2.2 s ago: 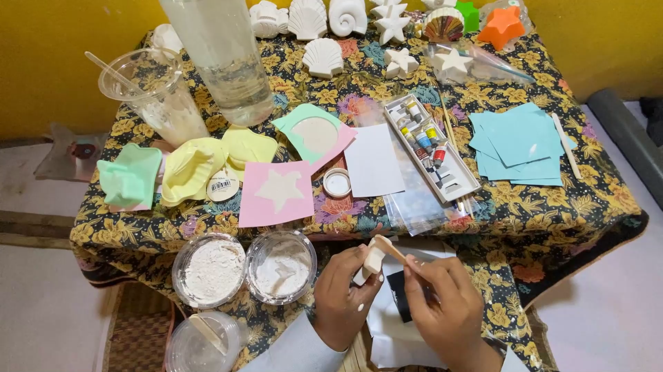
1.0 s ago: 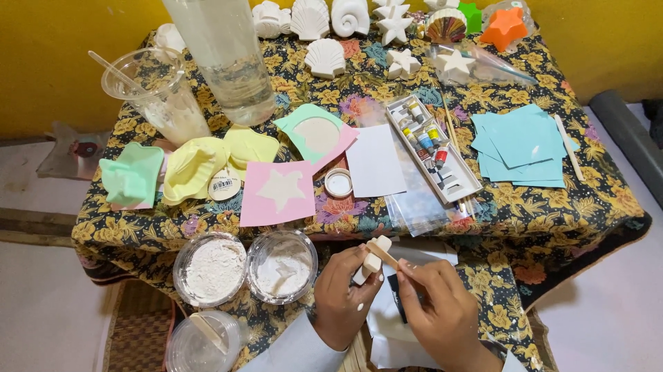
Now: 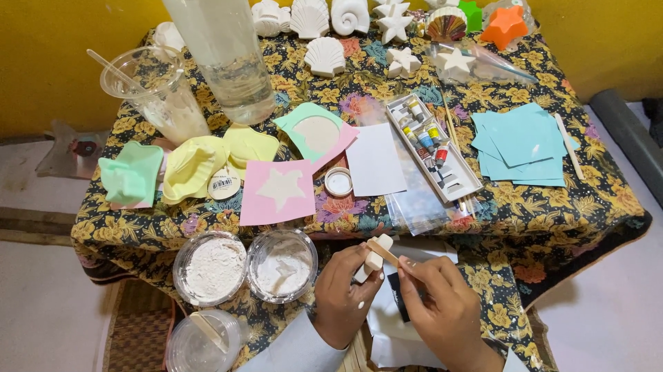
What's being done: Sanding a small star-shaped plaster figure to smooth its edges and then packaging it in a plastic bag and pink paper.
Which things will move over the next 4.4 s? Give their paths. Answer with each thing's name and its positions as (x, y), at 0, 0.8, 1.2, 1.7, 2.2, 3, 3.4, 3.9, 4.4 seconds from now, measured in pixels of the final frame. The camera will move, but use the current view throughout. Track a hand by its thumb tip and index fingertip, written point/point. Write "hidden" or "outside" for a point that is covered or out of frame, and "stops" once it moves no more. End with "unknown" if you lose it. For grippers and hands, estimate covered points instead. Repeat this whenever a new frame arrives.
wooden sanding stick: (390, 257) (395, 253) (392, 256) (391, 258) (393, 255) (394, 252) (394, 253) (393, 255) (403, 250)
right hand: (403, 275)/(403, 263) (408, 268)/(408, 257) (406, 272)/(406, 261) (406, 275)/(405, 267) (407, 272)/(408, 264) (408, 270)/(408, 258) (406, 270)/(409, 262) (408, 273)/(408, 262) (416, 267)/(416, 256)

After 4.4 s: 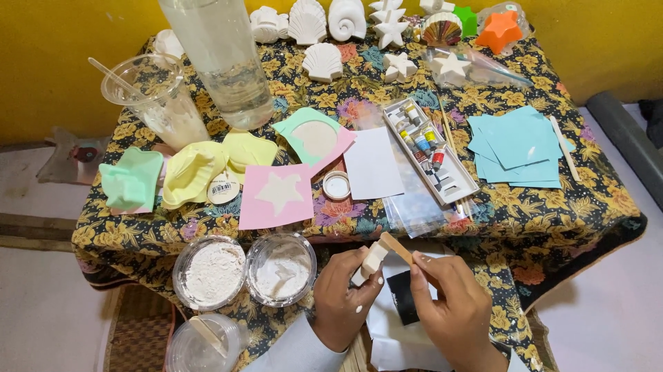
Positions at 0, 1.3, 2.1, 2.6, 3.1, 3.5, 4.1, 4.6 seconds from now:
white plaster star: (371, 262) (370, 263) (371, 263) (369, 263) (377, 258) (393, 277) (413, 262) (392, 261)
wooden sanding stick: (402, 252) (387, 265) (398, 259) (387, 268) (424, 259) (460, 221) (454, 223) (434, 223)
left hand: (376, 267)/(366, 253) (371, 268)/(366, 254) (375, 270)/(365, 253) (375, 269)/(364, 255) (383, 264)/(377, 249) (388, 289)/(391, 280) (362, 286)/(354, 253) (385, 270)/(388, 258)
right hand: (415, 269)/(414, 258) (402, 283)/(400, 273) (411, 277)/(410, 264) (400, 287)/(400, 277) (436, 275)/(431, 257) (451, 256)/(453, 238) (431, 259)/(420, 258) (410, 266)/(401, 249)

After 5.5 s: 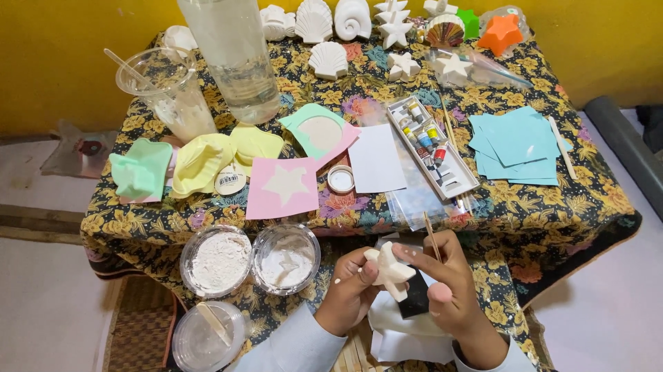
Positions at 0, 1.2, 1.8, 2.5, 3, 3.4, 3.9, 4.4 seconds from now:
white plaster star: (390, 271) (399, 270) (400, 269) (391, 258) (392, 252) (401, 248) (389, 242) (379, 237)
wooden sanding stick: (432, 239) (425, 219) (428, 220) (434, 220) (435, 219) (446, 215) (452, 215) (413, 288)
left hand: (375, 266)/(394, 263) (373, 279)/(383, 239) (367, 280)/(397, 252) (378, 257)/(392, 241) (389, 261)/(393, 261) (380, 258)/(405, 254) (382, 252)/(394, 251) (370, 246)/(383, 257)
right hand: (441, 286)/(401, 248) (415, 259)/(407, 257) (417, 259)/(407, 258) (408, 259)/(403, 254) (408, 257)/(403, 247) (423, 248)/(415, 242) (425, 247)/(417, 236) (422, 314)/(419, 284)

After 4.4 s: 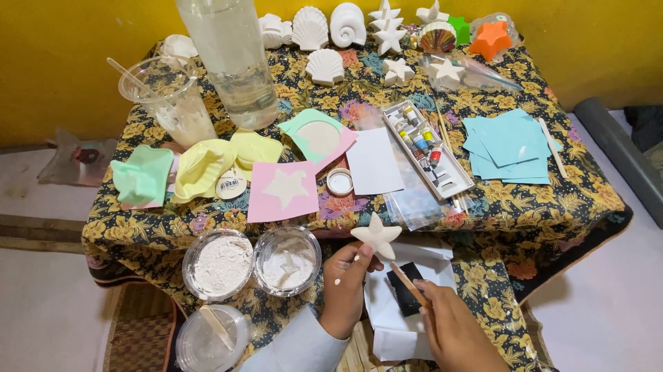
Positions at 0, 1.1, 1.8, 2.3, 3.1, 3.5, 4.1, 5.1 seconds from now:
wooden sanding stick: (410, 285) (451, 300) stops
white paper sheet: (374, 161) (374, 161) (370, 158) (459, 124) (504, 136) stops
box of paint tubes: (427, 150) (427, 150) (427, 150) (427, 150) (419, 146) (431, 138) (460, 139) (432, 152)
white paper tray with black sandpaper: (409, 301) (464, 297) (454, 303) stops
right hand: (420, 312)/(416, 282) (510, 271)/(525, 262) (391, 182)/(393, 163) (501, 151)/(508, 137) (418, 189)/(440, 139) (439, 174)/(459, 137) (466, 169)/(487, 139) (411, 197)/(400, 190)

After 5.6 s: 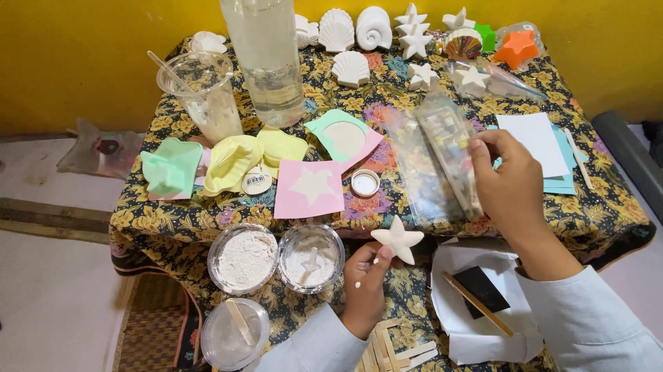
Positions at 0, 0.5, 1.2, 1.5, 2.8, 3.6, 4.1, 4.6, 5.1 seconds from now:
white plaster star: (398, 239) (400, 246) (419, 250) (453, 251) (437, 271) (479, 267) (459, 272) (449, 253) (432, 263)
clear plastic bag: (440, 160) (424, 191) (419, 220) (404, 268) (400, 295) (417, 298) (419, 287) (414, 289) (422, 295)
left hand: (387, 249)/(399, 253) (388, 255)/(405, 237) (408, 263)/(420, 261) (401, 264)/(399, 253) (404, 260)/(388, 234) (405, 289)/(413, 264) (411, 286)/(411, 259) (414, 276)/(403, 250) (404, 260)/(412, 256)
right hand: (476, 143)/(469, 149) (435, 256)/(439, 248) (422, 264)/(422, 243) (456, 260)/(450, 244) (442, 279)/(440, 263) (479, 277)/(478, 259) (465, 282)/(463, 270) (456, 258)/(454, 243) (437, 270)/(448, 263)

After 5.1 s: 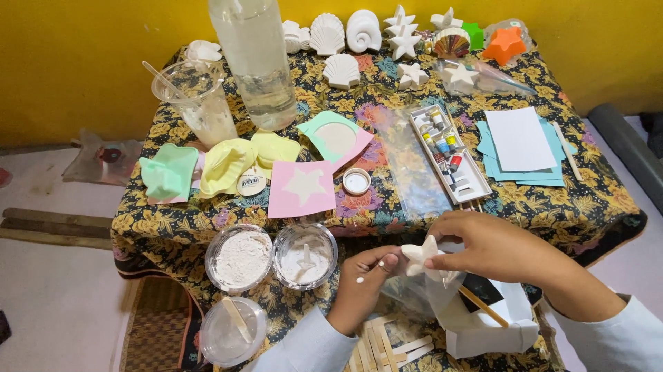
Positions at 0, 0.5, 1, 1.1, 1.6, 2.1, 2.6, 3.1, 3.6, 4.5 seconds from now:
white plaster star: (423, 257) (420, 267) (421, 260) (419, 251) (416, 265) (405, 256) (402, 267) (409, 275) (407, 292) (413, 302)
clear plastic bag: (414, 289) (414, 293) (412, 289) (413, 286) (416, 292) (405, 287) (405, 292) (405, 292) (407, 293) (413, 273)
left hand: (395, 255)/(404, 252) (397, 251)/(405, 251) (406, 267)/(419, 262) (402, 260)/(418, 263) (402, 258)/(416, 261) (390, 247)/(401, 243) (385, 244)/(399, 240) (394, 247)/(410, 247) (392, 249)/(409, 249) (411, 292)/(430, 275)
right hand: (427, 264)/(438, 257) (426, 276)/(437, 266) (427, 264)/(430, 259) (426, 253)/(434, 253) (418, 264)/(436, 264) (418, 235)/(405, 237) (419, 265)/(409, 259) (428, 272)/(427, 273) (425, 268)/(432, 274) (437, 226)/(434, 221)

